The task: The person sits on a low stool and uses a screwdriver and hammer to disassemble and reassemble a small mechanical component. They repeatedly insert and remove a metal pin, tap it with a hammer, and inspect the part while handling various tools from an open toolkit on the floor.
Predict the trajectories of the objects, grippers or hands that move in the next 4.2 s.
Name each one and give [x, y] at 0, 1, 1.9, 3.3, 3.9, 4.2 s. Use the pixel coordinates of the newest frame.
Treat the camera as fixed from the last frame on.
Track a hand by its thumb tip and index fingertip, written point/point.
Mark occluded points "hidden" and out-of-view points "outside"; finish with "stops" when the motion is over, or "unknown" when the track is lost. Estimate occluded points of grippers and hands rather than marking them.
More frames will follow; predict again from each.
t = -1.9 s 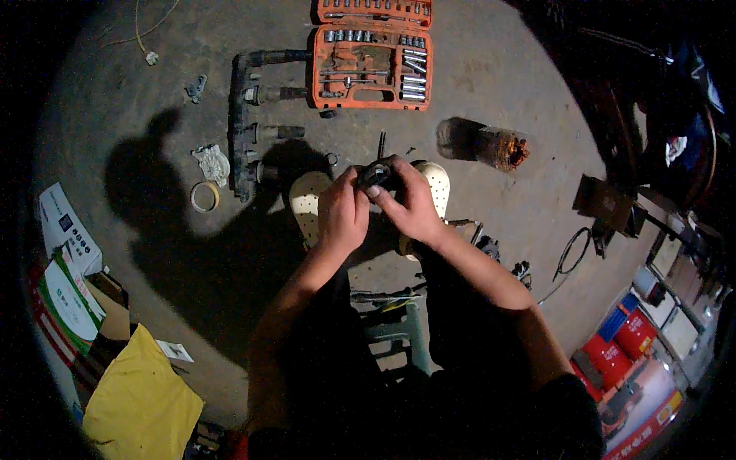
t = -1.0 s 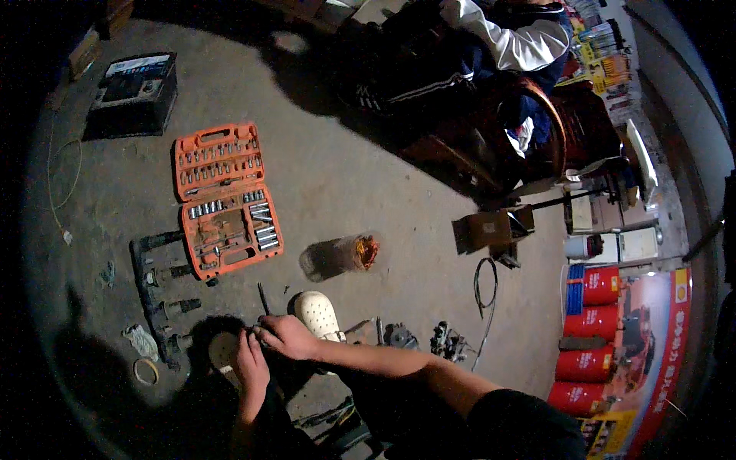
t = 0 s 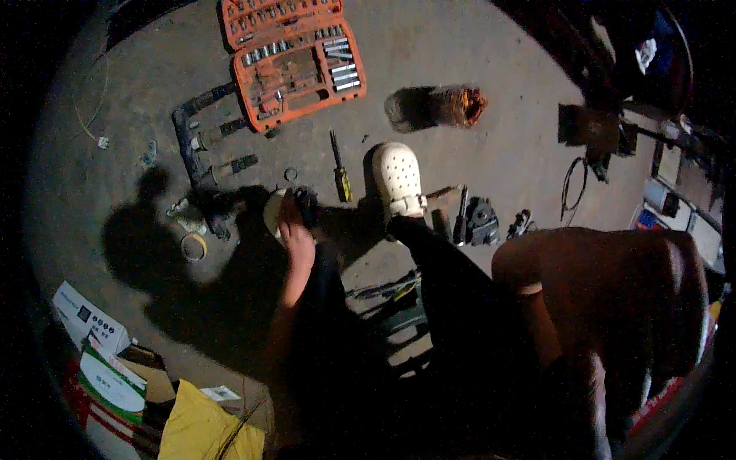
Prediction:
black ignition coil: [302, 205] [304, 206] [322, 182] [332, 180] [325, 163] [325, 168]
yellow and black screwdriver: [339, 170] [339, 170] [350, 161] [382, 181] [372, 167] [371, 167]
left hand: [300, 214]/[291, 196] [287, 203]/[297, 196] [316, 179]/[326, 182] [338, 189]/[328, 176] [326, 182]/[313, 167] [325, 183]/[313, 173]
right hand: [410, 260]/[393, 227] [408, 146]/[380, 150] [362, 179]/[371, 159] [395, 193]/[389, 178] [389, 181]/[386, 165] [389, 179]/[386, 164]

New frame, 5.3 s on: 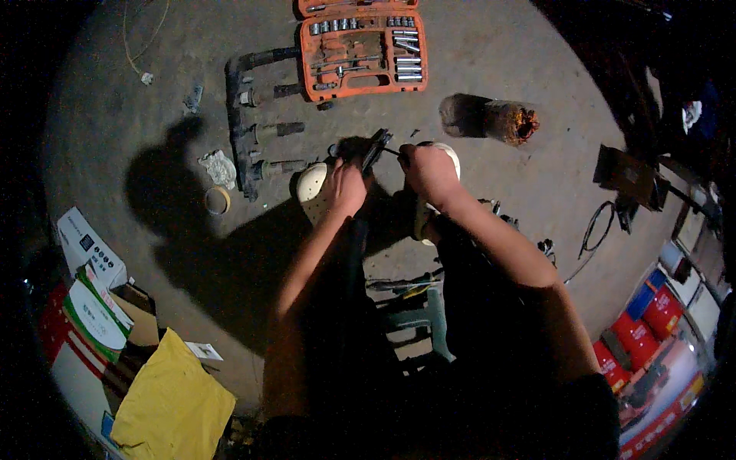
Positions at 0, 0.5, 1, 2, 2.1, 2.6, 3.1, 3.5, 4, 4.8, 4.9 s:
yellow and black screwdriver: [401, 156] [390, 166] [386, 167] [375, 134] [369, 133] [367, 133] [366, 132] [370, 124] [382, 134] [368, 124] [369, 120]
left hand: [367, 176]/[357, 167] [350, 162]/[348, 157] [352, 158]/[354, 160] [353, 165]/[346, 157] [351, 165]/[343, 156] [349, 157]/[346, 152] [354, 167]/[345, 160] [356, 168]/[345, 157] [348, 160]/[346, 159] [352, 160]/[348, 157] [355, 162]/[349, 155]
right hand: [405, 162]/[409, 159] [397, 182]/[393, 170] [394, 183]/[396, 182] [371, 128]/[379, 126] [366, 128]/[372, 122] [383, 156]/[381, 155] [357, 135]/[355, 116] [358, 130]/[354, 115] [376, 136]/[392, 127] [340, 104]/[356, 101] [344, 100]/[357, 95]

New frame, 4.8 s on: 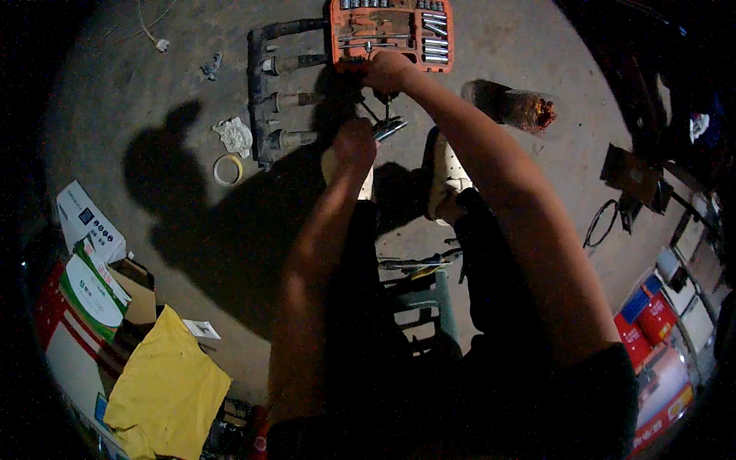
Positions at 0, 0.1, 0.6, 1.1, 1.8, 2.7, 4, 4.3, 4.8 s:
yellow and black screwdriver: [388, 101] [388, 98] [383, 95] [430, 128] [427, 125] [397, 112] [411, 152] [411, 151] [385, 155]
left hand: [370, 136]/[365, 132] [372, 138]/[367, 130] [370, 137]/[364, 131] [364, 131]/[364, 131] [372, 145]/[363, 136] [364, 141]/[363, 138] [384, 132]/[370, 131] [385, 122]/[374, 119] [384, 163]/[378, 175]
right hand: [361, 80]/[377, 78] [365, 77]/[377, 72] [359, 78]/[369, 77] [438, 126]/[440, 125] [433, 124]/[433, 119] [384, 105]/[381, 96] [413, 157]/[409, 157] [414, 153]/[412, 153] [387, 156]/[379, 162]

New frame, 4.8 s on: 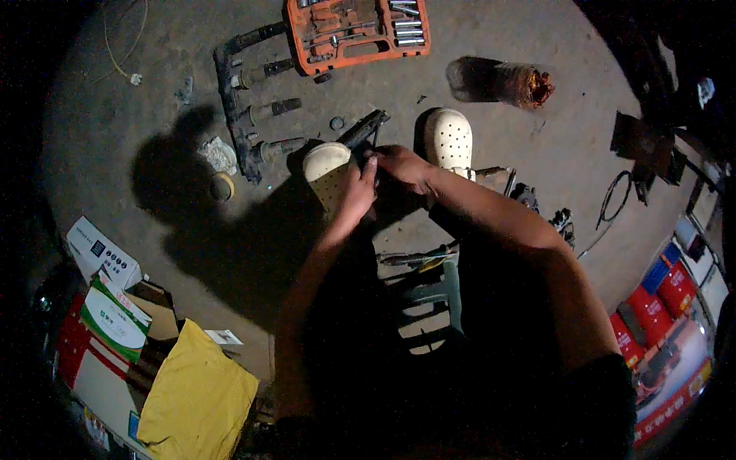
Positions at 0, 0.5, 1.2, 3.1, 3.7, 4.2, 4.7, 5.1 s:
black ignition coil: [359, 132] [359, 132] [359, 132] [374, 115] [606, 428] hidden hidden hidden
yellow and black screwdriver: [371, 152] [370, 138] [383, 149] [396, 147] stops
left hand: [372, 160]/[370, 172] [371, 147]/[361, 146] [383, 161]/[373, 150] [370, 128]/[359, 118] outside/[524, 414] unknown
right hand: [373, 153]/[367, 159] [401, 123]/[400, 111] [424, 124]/[423, 118] [406, 134]/[403, 126] outside/[630, 364] unknown

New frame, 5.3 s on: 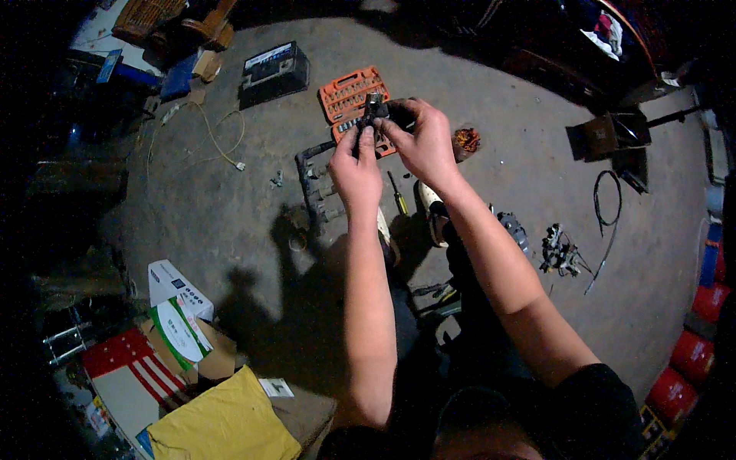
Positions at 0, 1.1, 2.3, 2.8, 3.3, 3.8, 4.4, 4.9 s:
black ignition coil: [370, 117] [359, 106] [372, 105] [363, 104] [344, 130] [341, 138] [317, 174] [285, 224]
left hand: [367, 129]/[366, 128] [363, 113]/[365, 113] [367, 123]/[358, 109] [358, 122]/[353, 115] [334, 133]/[343, 126] [335, 136]/[342, 126] [306, 164]/[320, 157] [290, 217]/[305, 208]
right hand: [383, 124]/[390, 110] [331, 369]/[305, 330] [382, 115]/[386, 106] [375, 110]/[382, 109] [345, 125]/[375, 128] [339, 129]/[367, 139] [434, 165]/[444, 168] [497, 171]/[504, 175]

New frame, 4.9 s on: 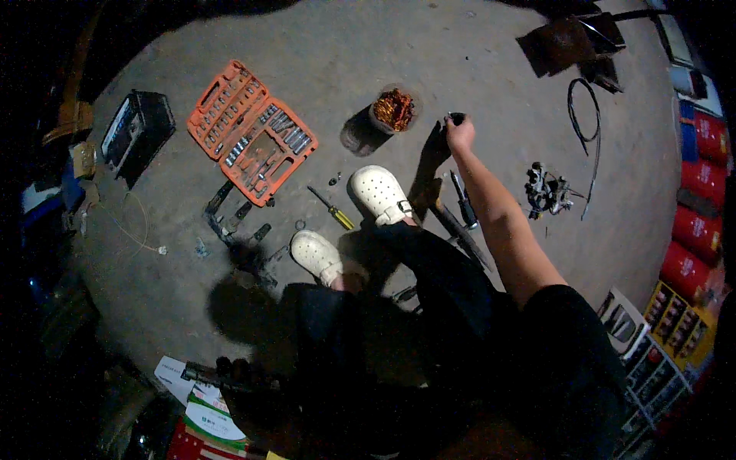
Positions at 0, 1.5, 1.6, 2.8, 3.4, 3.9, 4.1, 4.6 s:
black ignition coil: [224, 375] [298, 218] stops
clear plastic jar of copper wire: [392, 112] [392, 112] [392, 112] [400, 106] [454, 70] stops
small metal piece: [450, 117] [336, 215] [336, 213] [325, 247] [323, 245] stops
left hand: [223, 389]/[229, 363] [340, 219]/[342, 215] [342, 219]/[343, 215] [337, 241]/[334, 240] [337, 237]/[330, 235] [332, 239]/[325, 237] stops
right hand: [447, 119]/[456, 121] [347, 214]/[348, 202] [349, 215]/[348, 202] [421, 108]/[425, 113] [479, 77]/[482, 82] [476, 136]/[472, 137] [455, 217]/[466, 205] [453, 229]/[462, 222]

